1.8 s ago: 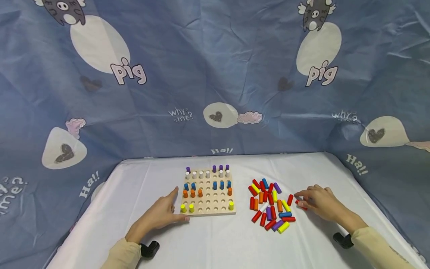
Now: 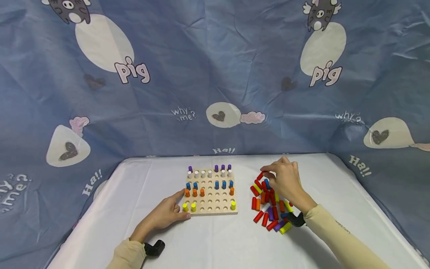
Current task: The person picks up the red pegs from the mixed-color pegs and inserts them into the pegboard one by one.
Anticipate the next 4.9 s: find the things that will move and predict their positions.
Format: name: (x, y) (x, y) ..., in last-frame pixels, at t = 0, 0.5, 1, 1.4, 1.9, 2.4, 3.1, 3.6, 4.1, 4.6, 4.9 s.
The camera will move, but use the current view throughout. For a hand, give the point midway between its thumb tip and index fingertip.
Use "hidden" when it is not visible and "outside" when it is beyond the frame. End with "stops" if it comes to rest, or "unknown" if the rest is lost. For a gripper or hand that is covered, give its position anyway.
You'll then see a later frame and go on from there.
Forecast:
red wooden peg: (261, 176) (234, 181) (212, 187) (204, 190) (192, 199) (189, 200) stops
right hand: (259, 172) (230, 176) (210, 183) (201, 188) (190, 193) (185, 194) (182, 196) (181, 196) (192, 191) (233, 182) (246, 189)

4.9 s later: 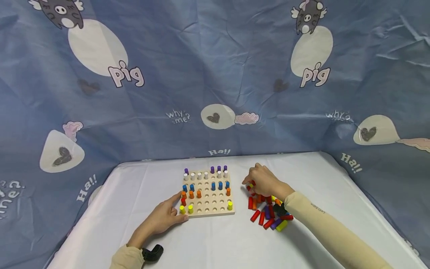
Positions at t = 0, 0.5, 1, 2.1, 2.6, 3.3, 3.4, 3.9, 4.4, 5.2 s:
red wooden peg: (251, 191) (249, 189) (249, 185) (207, 189) (194, 201) stops
right hand: (242, 189) (242, 192) (242, 190) (204, 185) (190, 196) (189, 197) (189, 197) (187, 198) (183, 200) (219, 175)

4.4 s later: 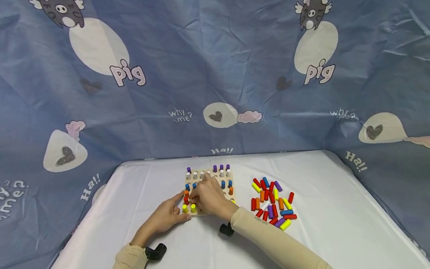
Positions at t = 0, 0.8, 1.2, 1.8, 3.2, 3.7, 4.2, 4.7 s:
red wooden peg: (257, 182) (257, 182) (257, 182) (256, 179) (218, 191) (206, 201) stops
right hand: (186, 199) (221, 174) (246, 176) (249, 184) (214, 187) (202, 197) stops

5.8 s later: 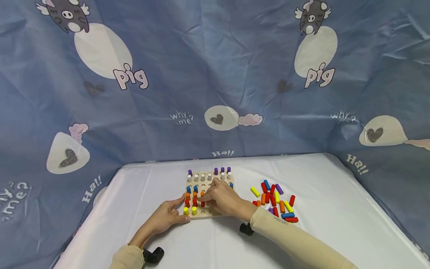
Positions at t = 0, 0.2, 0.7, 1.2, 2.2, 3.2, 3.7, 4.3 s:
red wooden peg: (273, 189) (273, 189) (273, 190) (273, 191) (271, 185) (227, 191) (216, 200) (213, 201)
right hand: (199, 201) (206, 197) (254, 183) (265, 188) (266, 182) (224, 188) (213, 195) (209, 196)

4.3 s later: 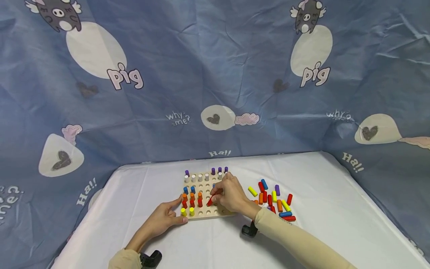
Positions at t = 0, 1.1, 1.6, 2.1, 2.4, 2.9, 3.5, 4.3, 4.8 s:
red wooden peg: (261, 187) (261, 187) (261, 187) (261, 187) (261, 187) (261, 187) (260, 184) (257, 180) (248, 182)
right hand: (206, 196) (204, 197) (202, 200) (201, 202) (211, 194) (250, 175) (252, 183) (251, 180) (240, 176)

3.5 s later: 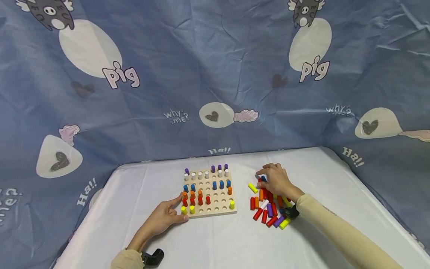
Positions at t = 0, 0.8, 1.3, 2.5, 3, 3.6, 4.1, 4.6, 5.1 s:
red wooden peg: (260, 181) (257, 177) (248, 179) (219, 199) stops
right hand: (252, 180) (251, 177) (240, 173) (216, 195) (210, 197) (211, 197) (241, 187) (262, 194) (258, 193)

